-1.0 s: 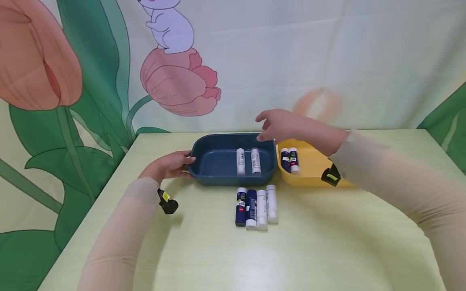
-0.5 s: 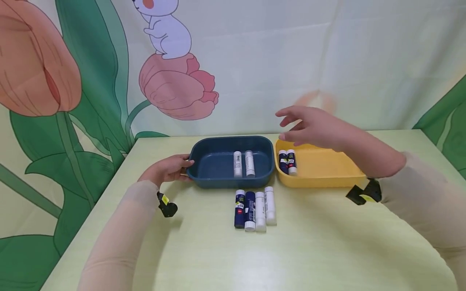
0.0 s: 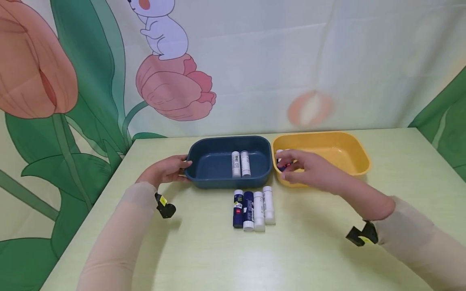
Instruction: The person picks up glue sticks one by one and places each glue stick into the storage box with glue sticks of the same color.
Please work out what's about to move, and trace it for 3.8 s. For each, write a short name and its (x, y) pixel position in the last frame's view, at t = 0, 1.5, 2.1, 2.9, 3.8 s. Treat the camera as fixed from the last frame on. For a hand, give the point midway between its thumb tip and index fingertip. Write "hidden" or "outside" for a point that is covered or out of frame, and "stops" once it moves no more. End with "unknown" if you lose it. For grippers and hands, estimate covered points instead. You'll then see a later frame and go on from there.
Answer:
white glue stick: (269, 205) (268, 203) (276, 199) (279, 122) (259, 101)
right hand: (267, 166) (256, 191) (262, 185) (264, 117) (246, 102)

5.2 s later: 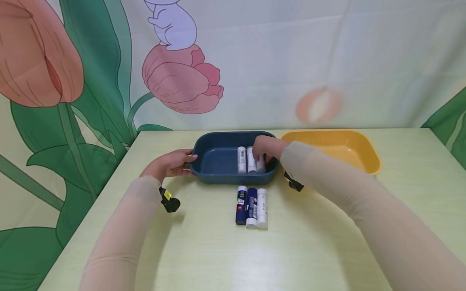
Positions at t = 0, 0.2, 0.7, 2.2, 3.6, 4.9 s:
white glue stick: (262, 208) (262, 208) (262, 208) (262, 208) (267, 206) (270, 102)
right hand: (249, 156) (247, 157) (246, 130) (263, 181) (257, 191) (257, 100)

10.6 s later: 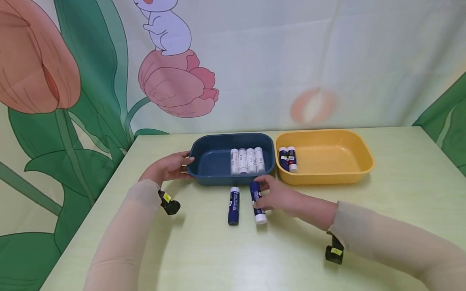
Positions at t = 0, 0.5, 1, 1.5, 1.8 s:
dark blue glue stick: (258, 203) (275, 169) (290, 138) (300, 108) (303, 98)
right hand: (247, 188) (262, 158) (275, 129) (284, 102) (287, 95)

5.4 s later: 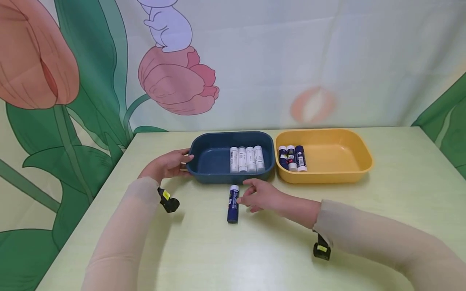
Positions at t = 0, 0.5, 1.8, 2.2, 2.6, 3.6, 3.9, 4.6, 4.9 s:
dark blue glue stick: (233, 204) (234, 204) (239, 206) (249, 199) (277, 176) (324, 132) (318, 145) (310, 158) (310, 158)
right hand: (235, 187) (229, 189) (230, 190) (239, 182) (261, 162) (302, 129) (298, 141) (292, 152) (293, 152)

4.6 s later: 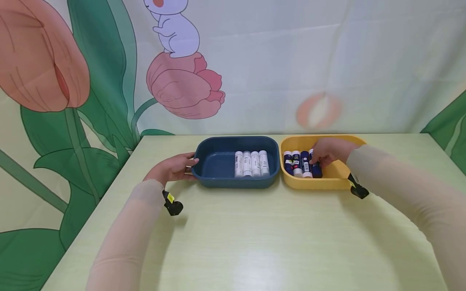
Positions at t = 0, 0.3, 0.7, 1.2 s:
right hand: (297, 157) (299, 157) (299, 154) (305, 136)

